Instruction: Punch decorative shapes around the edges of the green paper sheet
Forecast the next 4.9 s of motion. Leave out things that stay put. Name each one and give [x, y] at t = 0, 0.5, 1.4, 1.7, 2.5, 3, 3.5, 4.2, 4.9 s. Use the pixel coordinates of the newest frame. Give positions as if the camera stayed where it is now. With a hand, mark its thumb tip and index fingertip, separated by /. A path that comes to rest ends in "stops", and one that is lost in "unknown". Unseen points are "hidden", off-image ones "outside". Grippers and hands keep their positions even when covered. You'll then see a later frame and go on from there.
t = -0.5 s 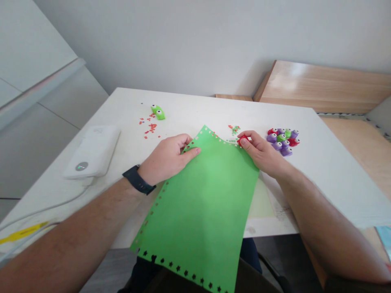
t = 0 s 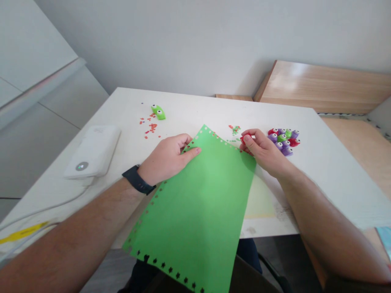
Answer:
red craft punch: [246, 141] [246, 140] [244, 138] [244, 137] [248, 137] [248, 136] [251, 138] [253, 144] [253, 146]
right hand: [245, 136]/[241, 137] [248, 132]/[241, 138] [245, 134]/[240, 136] [245, 133]/[240, 135] [243, 135]/[242, 135] [244, 135]/[240, 134] [248, 134]/[247, 132] [246, 148]/[239, 142] [245, 150]/[242, 149]

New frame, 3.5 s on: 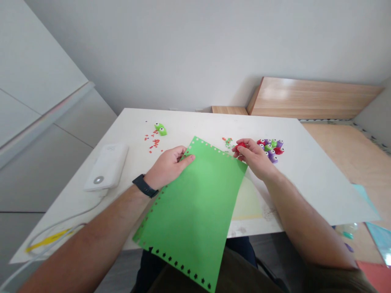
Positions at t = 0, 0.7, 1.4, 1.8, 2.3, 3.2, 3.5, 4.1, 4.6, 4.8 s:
red craft punch: [240, 149] [241, 155] [241, 157] [241, 155] [241, 155] [246, 145] [242, 145] [235, 151] stops
right hand: [237, 146]/[237, 144] [235, 158]/[230, 154] [234, 160]/[233, 159] [234, 158]/[233, 158] [232, 157]/[233, 159] [239, 145]/[241, 142] [236, 145]/[237, 143] [235, 148]/[230, 145] stops

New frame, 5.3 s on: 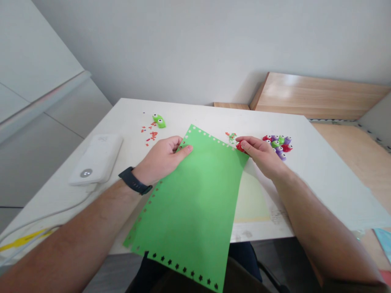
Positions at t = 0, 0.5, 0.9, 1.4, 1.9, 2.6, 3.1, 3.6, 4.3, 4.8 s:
red craft punch: [241, 146] [240, 147] [239, 149] [238, 150] [239, 151] [239, 150] [239, 150] [239, 150] [241, 143] [241, 138]
right hand: [241, 142]/[236, 141] [241, 143]/[236, 142] [239, 149]/[234, 144] [238, 151]/[233, 147] [236, 153]/[233, 150] [235, 154]/[233, 152] [233, 154]/[232, 152] [235, 153]/[232, 149] [241, 141]/[239, 137] [240, 137]/[239, 132]

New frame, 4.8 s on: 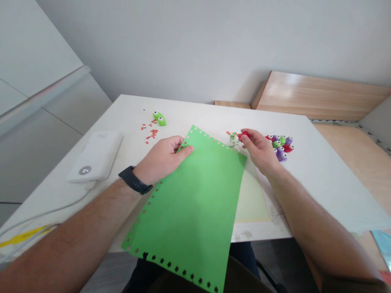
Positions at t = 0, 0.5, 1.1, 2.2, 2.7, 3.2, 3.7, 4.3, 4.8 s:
red craft punch: [243, 138] [242, 145] stops
right hand: [242, 137]/[240, 132] [241, 143]/[237, 141] stops

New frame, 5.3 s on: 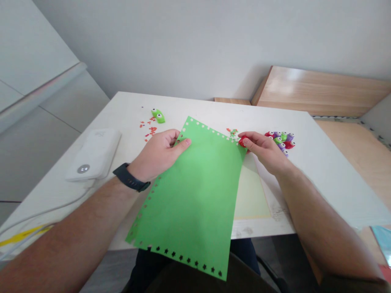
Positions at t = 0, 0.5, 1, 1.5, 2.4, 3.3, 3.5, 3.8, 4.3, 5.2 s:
red craft punch: [243, 142] [241, 144] [242, 144] [241, 144] [242, 144] [242, 144] [242, 144] [242, 143] [242, 143] [249, 133]
right hand: [243, 140]/[238, 138] [242, 144]/[237, 140] [242, 144]/[237, 141] [240, 146]/[237, 142] [239, 147]/[237, 143] [239, 147]/[237, 144] [238, 147]/[236, 145] [236, 148]/[236, 144] [238, 147]/[236, 142] [246, 134]/[243, 133]

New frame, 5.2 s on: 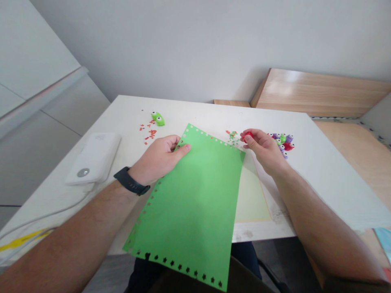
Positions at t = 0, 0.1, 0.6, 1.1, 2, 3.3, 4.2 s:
green paper sheet: [191, 206] [191, 207] [189, 212] [188, 211] [196, 213] [201, 216] [199, 213]
red craft punch: [247, 136] [248, 136] [262, 134] [267, 137] hidden [271, 142] [271, 142]
green craft punch: [160, 121] [160, 121] [160, 121] [160, 121] [160, 121] [160, 121] [218, 122]
left hand: [193, 148]/[182, 155] [193, 148]/[183, 155] [194, 151]/[183, 157] [193, 150]/[185, 156] [195, 153]/[184, 159] [197, 154]/[193, 157] [196, 153]/[191, 158]
right hand: [245, 137]/[242, 135] [246, 136]/[243, 133] [255, 135]/[260, 130] [266, 138]/[262, 133] [247, 140]/[246, 135] [166, 122]/[167, 114] [215, 122]/[225, 118]

